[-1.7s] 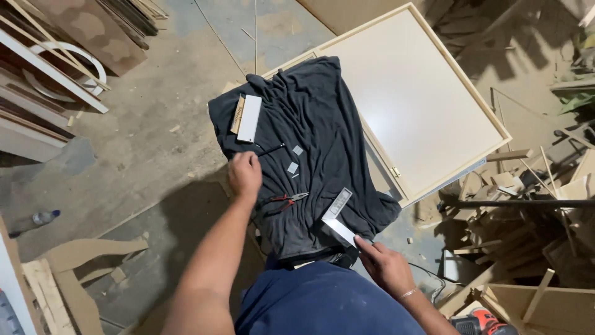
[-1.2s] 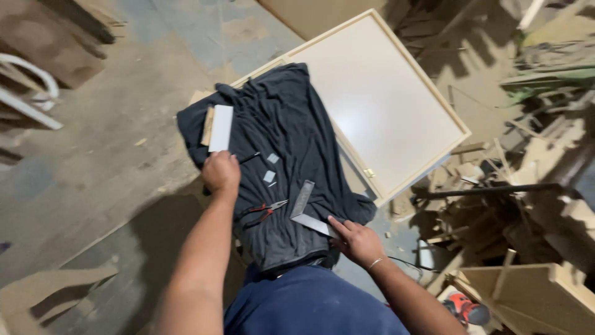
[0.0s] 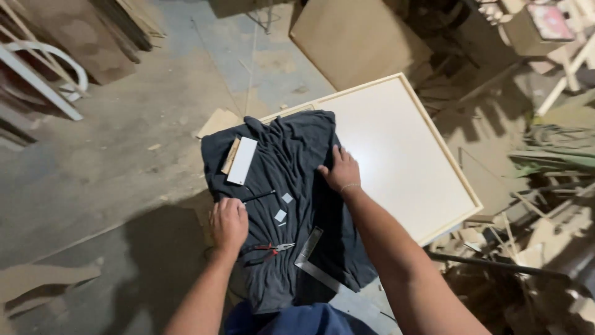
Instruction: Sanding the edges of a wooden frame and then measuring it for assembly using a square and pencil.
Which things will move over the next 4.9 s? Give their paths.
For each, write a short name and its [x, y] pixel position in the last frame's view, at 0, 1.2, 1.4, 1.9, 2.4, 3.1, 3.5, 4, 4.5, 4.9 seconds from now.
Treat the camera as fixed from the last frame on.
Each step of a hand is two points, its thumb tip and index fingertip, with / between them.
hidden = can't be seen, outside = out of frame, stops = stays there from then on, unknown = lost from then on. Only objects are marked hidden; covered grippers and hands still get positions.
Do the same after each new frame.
metal try square: [306, 263] [306, 263] [306, 263] [306, 263] [312, 266] [315, 261] [321, 255] [345, 221] [329, 208] [337, 200]
left hand: [241, 206]/[239, 209] [256, 237]/[253, 239] [256, 237]/[253, 238] [256, 233]/[254, 232] [322, 195]/[318, 196] [338, 180]/[344, 173] [336, 179]/[341, 178] [325, 195]/[328, 183] [312, 201]/[322, 176] [320, 204]/[321, 178]
right hand: [320, 166]/[335, 147] [293, 130]/[304, 121] [309, 170]/[325, 154] [321, 185]/[341, 173] [350, 309]/[360, 291] [362, 312]/[357, 290] [365, 299]/[358, 271] [363, 265]/[363, 244] [352, 241]/[350, 224] [357, 234]/[355, 218]

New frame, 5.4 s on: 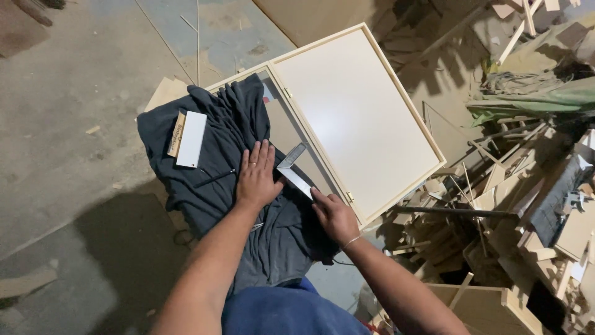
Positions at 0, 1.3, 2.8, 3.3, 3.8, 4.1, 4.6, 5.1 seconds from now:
metal try square: [290, 174] [308, 199] [310, 204] [310, 205] [308, 203] [303, 194] [294, 187] [290, 180]
left hand: [282, 179]/[273, 147] [309, 143]/[305, 143] [302, 140]/[308, 138] [302, 145]/[307, 146] [307, 142]/[309, 146] [306, 145]/[309, 147] [308, 140]/[309, 148] [315, 140]/[313, 145]
right hand: [314, 207]/[311, 190] [329, 237]/[329, 219] [332, 240]/[331, 223] [331, 241]/[332, 223] [329, 239]/[328, 222] [324, 231]/[325, 213] [317, 223]/[317, 207] [307, 214]/[305, 197]

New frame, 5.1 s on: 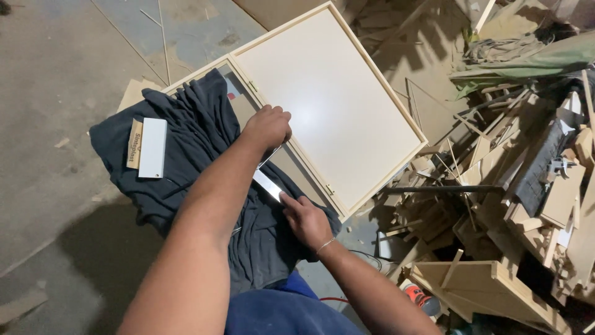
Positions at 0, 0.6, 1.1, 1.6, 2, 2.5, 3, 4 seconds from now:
metal try square: [264, 180] [267, 174] [267, 174] [263, 177] [258, 169] [260, 167] [257, 168] [256, 170]
dark gray cloth: [199, 171] [199, 171] [199, 171] [199, 171] [196, 173] [183, 184] [194, 200] [194, 200]
left hand: [288, 134]/[286, 140] [286, 136]/[285, 142] [286, 133]/[285, 142] [285, 133]/[284, 144] [247, 135]/[240, 115] [243, 140]/[225, 116] stops

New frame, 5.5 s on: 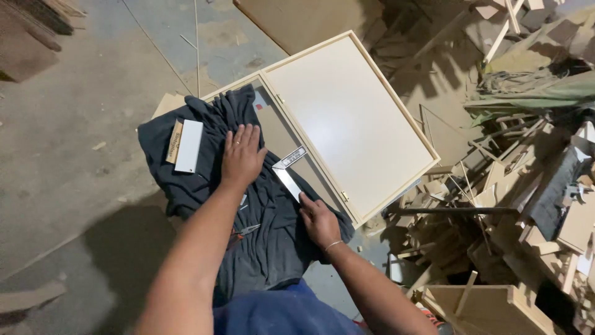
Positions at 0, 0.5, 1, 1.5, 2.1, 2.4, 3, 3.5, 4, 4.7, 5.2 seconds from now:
metal try square: [284, 174] [285, 207] [282, 212] [282, 212] [283, 213] [282, 215] [284, 214] [284, 214] [284, 214] [286, 194] [256, 112]
left hand: [267, 149]/[258, 128] [237, 255]/[232, 260] [203, 177]/[199, 181] [195, 182]/[198, 187] [267, 123]/[268, 122] [268, 106]/[273, 100] [264, 89]/[265, 89] [267, 93]/[269, 93] [266, 91]/[268, 92] [269, 143]/[255, 116] [287, 166]/[271, 137]
right hand: [301, 211]/[301, 193] [310, 247]/[306, 229] [308, 249]/[303, 231] [309, 249]/[303, 231] [309, 248]/[305, 230] [308, 249]/[303, 230] [309, 247]/[304, 228] [308, 247]/[305, 227] [308, 246]/[305, 227] [308, 231]/[305, 213] [279, 148]/[276, 129]

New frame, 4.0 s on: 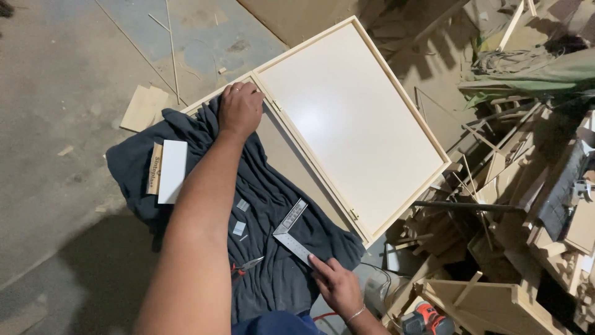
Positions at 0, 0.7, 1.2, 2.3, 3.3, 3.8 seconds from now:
metal try square: [286, 239] [289, 221] [250, 129] [245, 121] [280, 118] [373, 213]
left hand: [258, 97]/[261, 98] [266, 162]/[248, 131] [288, 187]/[268, 154] [272, 183]/[267, 154] [294, 189]/[267, 153] [305, 200]/[308, 197]
right hand: [316, 275]/[311, 255] [316, 262]/[313, 242] [280, 171]/[275, 149] [272, 160]/[267, 140] [289, 158]/[288, 136] [370, 256]/[356, 247]

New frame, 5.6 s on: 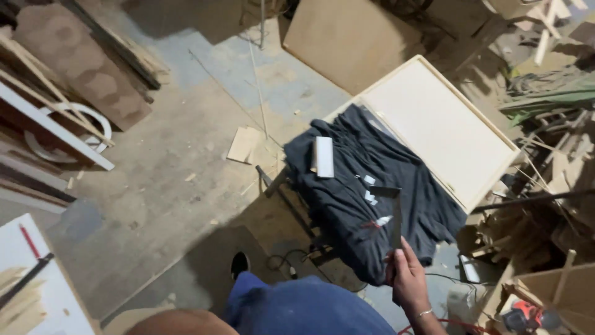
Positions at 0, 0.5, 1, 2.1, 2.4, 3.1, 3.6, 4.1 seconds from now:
metal try square: [396, 209] [364, 149] [370, 141] [321, 164] [329, 140] [330, 108] [345, 103] [346, 102]
dark gray cloth: [370, 191] [370, 191] [370, 191] [359, 199] [355, 197] stops
right hand: [399, 253]/[399, 237] [356, 181]/[354, 178] [350, 162]/[344, 164] [289, 162]/[286, 160] [299, 134]/[289, 128] [309, 88]/[312, 101] [325, 85]/[333, 100] [327, 85]/[335, 101]

